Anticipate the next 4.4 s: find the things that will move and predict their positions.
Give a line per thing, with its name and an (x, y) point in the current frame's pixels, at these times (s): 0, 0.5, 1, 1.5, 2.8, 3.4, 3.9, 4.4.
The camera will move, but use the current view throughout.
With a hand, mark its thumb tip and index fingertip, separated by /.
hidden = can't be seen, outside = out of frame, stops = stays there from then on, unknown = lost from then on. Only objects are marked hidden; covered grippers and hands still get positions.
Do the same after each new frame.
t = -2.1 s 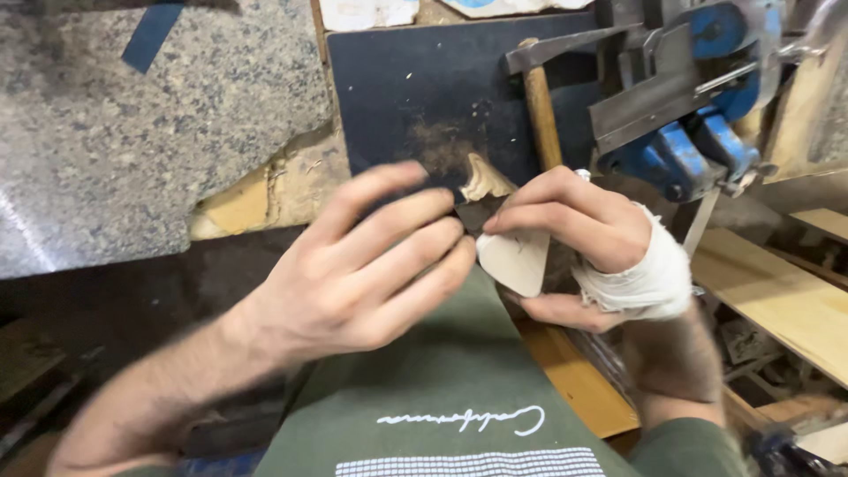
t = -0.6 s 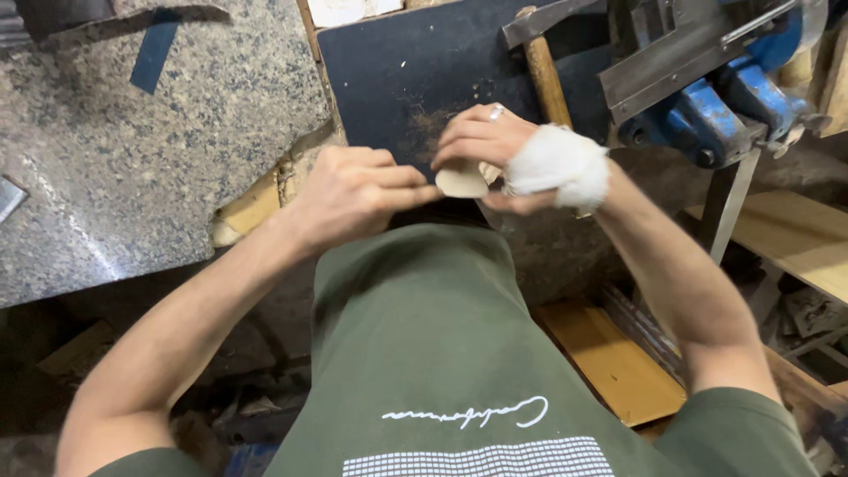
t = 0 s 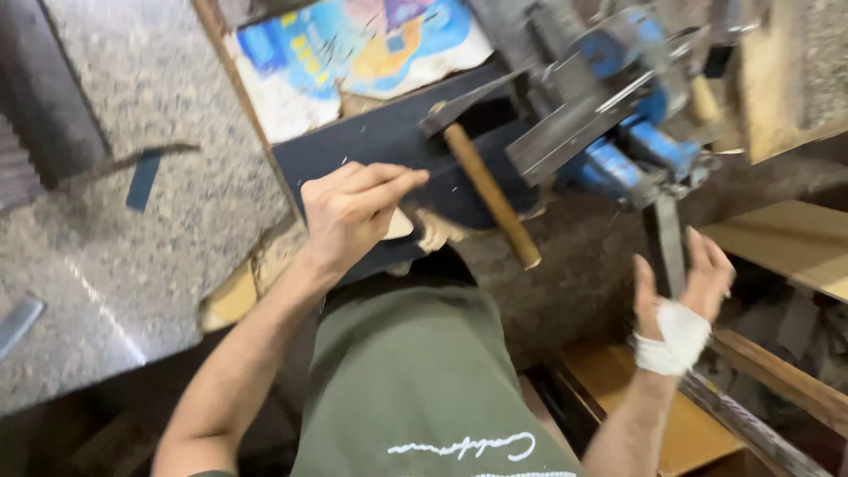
rounded triangular wooden block: (396, 224) (396, 224) (396, 224) (396, 224) (396, 224) (396, 224) (396, 224) (369, 218)
bent blue steel strip: hidden outside (513, 3) (510, 3) (476, 24) outside (423, 215) (307, 210)
long steel lever of the blue bending machine: (672, 258) (658, 270) (636, 273) (628, 275) (619, 280) (641, 264) (658, 268) (658, 268)
left hand: (399, 187)/(420, 173) (500, 6)/outside (499, 19)/outside (489, 23)/(504, 3) (470, 32)/(478, 16) outside (375, 216)/(396, 213) (304, 225)/(293, 191)
right hand: (634, 264)/(684, 240) (660, 335)/(674, 336) (656, 330)/(669, 329) (657, 337)/(671, 330) (654, 337)/(671, 329) (658, 334)/(673, 327) (463, 212)/(439, 185) (330, 248)/(322, 200)

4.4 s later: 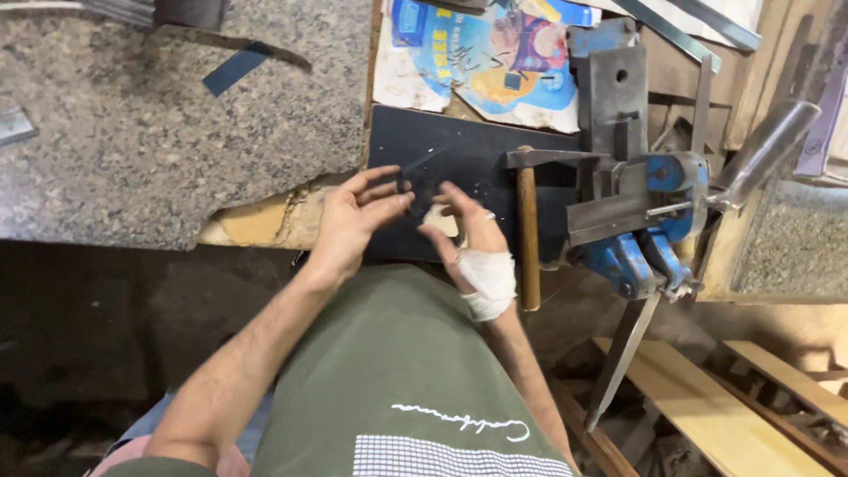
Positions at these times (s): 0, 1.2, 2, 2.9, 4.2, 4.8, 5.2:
rounded triangular wooden block: (441, 221) (474, 237) (472, 238) (448, 203) stops
bent blue steel strip: (405, 189) (475, 202) (469, 202) (656, 113) (623, 107) (612, 108) (665, 90)
long steel lever of the blue bending machine: (623, 358) (623, 358) (623, 358) (608, 347) (584, 370) (581, 357) (637, 360)
left hand: (401, 200)/(397, 167) (443, 244)/(457, 197) (447, 242)/(454, 218) (632, 126)/(641, 114) (598, 106)/(619, 105) (584, 98)/(606, 103) (635, 120)/(645, 105)
right hand: (425, 232)/(448, 191) (486, 240)/(495, 217) (445, 273)/(488, 224) (588, 386)/(598, 391) (586, 427)/(596, 420) (582, 412)/(590, 414) (626, 372)/(643, 372)

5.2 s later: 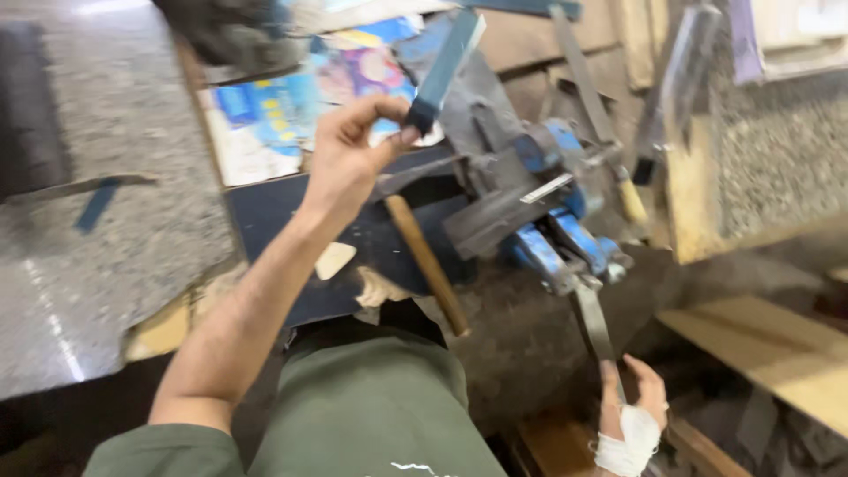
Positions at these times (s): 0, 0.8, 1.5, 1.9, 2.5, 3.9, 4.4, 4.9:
rounded triangular wooden block: (334, 260) (330, 252) (277, 292) (292, 319) (288, 324) (343, 247) stops
bent blue steel strip: (431, 95) (267, 229) (265, 259) (271, 285) (271, 288) (171, 169) (363, 194) (432, 221)
wooden-handled hammer: (420, 250) (420, 250) (420, 250) (420, 250) (420, 250) (429, 229) (462, 224) (475, 348)
left hand: (421, 133)/(418, 118) (253, 245)/(256, 223) (248, 301)/(256, 274) (250, 324)/(254, 296) (247, 328)/(262, 296) (150, 236)/(130, 208) (323, 234)/(327, 208) (402, 273)/(412, 251)
right hand: (600, 363)/(620, 358) (329, 256)/(340, 229) (290, 296)/(303, 264) (312, 321)/(317, 294) (309, 326)/(316, 304) (406, 263)/(432, 237) (453, 263)/(481, 250) (481, 373)/(480, 347)

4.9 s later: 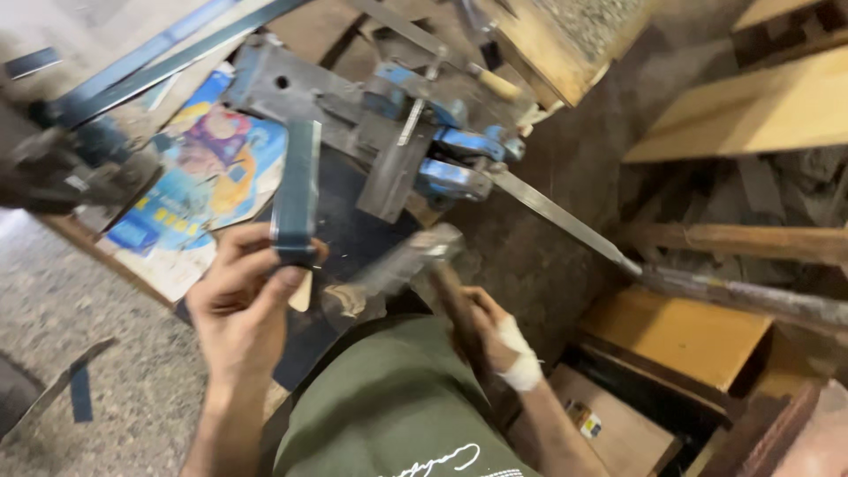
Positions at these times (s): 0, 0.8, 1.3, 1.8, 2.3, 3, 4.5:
rounded triangular wooden block: (301, 291) (301, 291) (301, 291) (301, 291) (301, 291) (301, 291) (272, 360)
bent blue steel strip: (295, 219) (533, 194) (533, 196) (533, 188) (531, 192) (197, 330) (209, 362)
wooden-handled hammer: (448, 294) (582, 254) (571, 221) (573, 218) (567, 211) (355, 295) (219, 323)
left hand: (300, 273)/(295, 251) (529, 205)/(521, 206) (533, 204)/(526, 208) (529, 200)/(520, 205) (524, 210)/(518, 210) (197, 337)/(186, 326) (207, 405)/(211, 378)
right hand: (466, 310)/(455, 291) (565, 273)/(574, 253) (556, 244)/(575, 210) (556, 243)/(580, 210) (549, 234)/(575, 201) (354, 305)/(341, 258) (260, 377)/(257, 345)

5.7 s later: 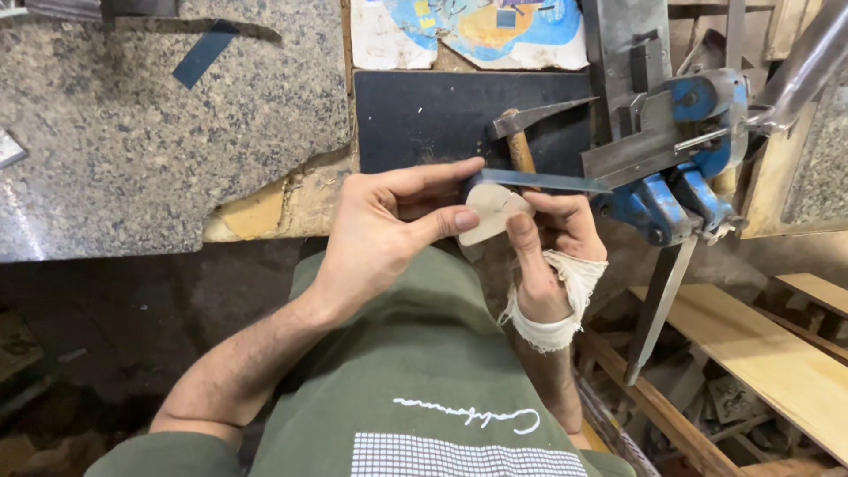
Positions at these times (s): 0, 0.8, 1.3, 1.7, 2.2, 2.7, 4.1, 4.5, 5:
rounded triangular wooden block: (490, 212) (458, 180) hidden hidden hidden hidden (451, 189) (446, 190) (464, 186)
bent blue steel strip: (493, 176) (451, 153) (396, 78) (396, 75) (390, 68) (387, 86) (438, 154) (440, 155) (446, 158)
wooden-handled hammer: (523, 162) (523, 162) (528, 164) (459, 157) (426, 121) (508, 173) (507, 137) stops
left hand: (471, 218)/(477, 163) (447, 217)/(447, 146) (419, 108)/(385, 49) (423, 112)/(371, 41) (416, 106)/(365, 37) (411, 122)/(372, 55) (412, 192)/(418, 149) (413, 194)/(417, 154) (425, 200)/(425, 152)
right hand: (513, 215)/(527, 202) (468, 188)/(503, 152) (527, 187)/(548, 167) (459, 176)/(467, 159) (442, 148)/(448, 114) (505, 139)/(502, 117) (468, 197)/(485, 175) (465, 209)/(479, 160) (471, 191)/(478, 174)

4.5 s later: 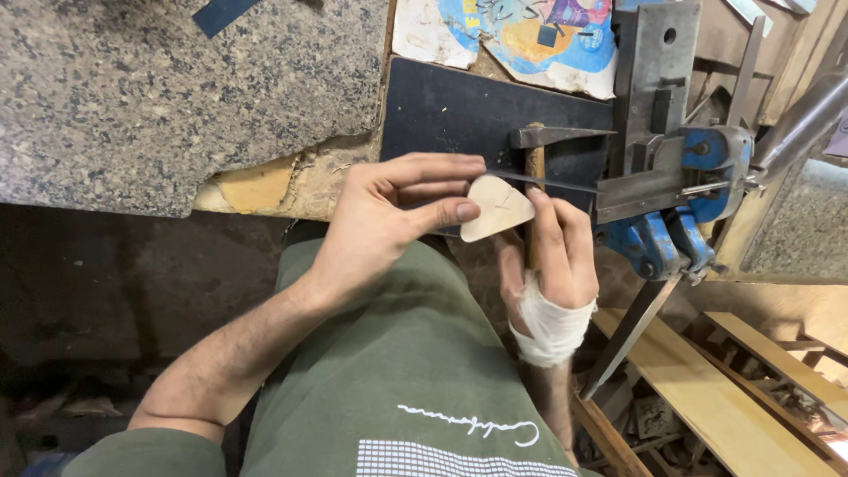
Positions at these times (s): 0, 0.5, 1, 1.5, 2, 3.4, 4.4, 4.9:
rounded triangular wooden block: (494, 208) (517, 209) (530, 211) (532, 205) (525, 199) (480, 177) stops
bent blue steel strip: (504, 174) (520, 181) (527, 179) (524, 172) (523, 166) (575, 113) hidden hidden
long steel lever of the blue bending machine: (629, 334) (629, 334) (629, 334) (629, 334) (629, 334) (629, 334) (581, 334) (592, 348)
left hand: (469, 209)/(475, 167) (486, 219)/(498, 170) (490, 229)/(510, 177) (476, 227)/(514, 171) (487, 226)/(510, 163) (546, 153)/(554, 122) unknown
right hand: (506, 230)/(538, 186) (519, 214)/(525, 197) (540, 222)/(539, 196) (549, 215)/(541, 193) (539, 212)/(532, 194) (564, 233)/(580, 219) (589, 385)/(596, 384) (598, 394)/(606, 393)

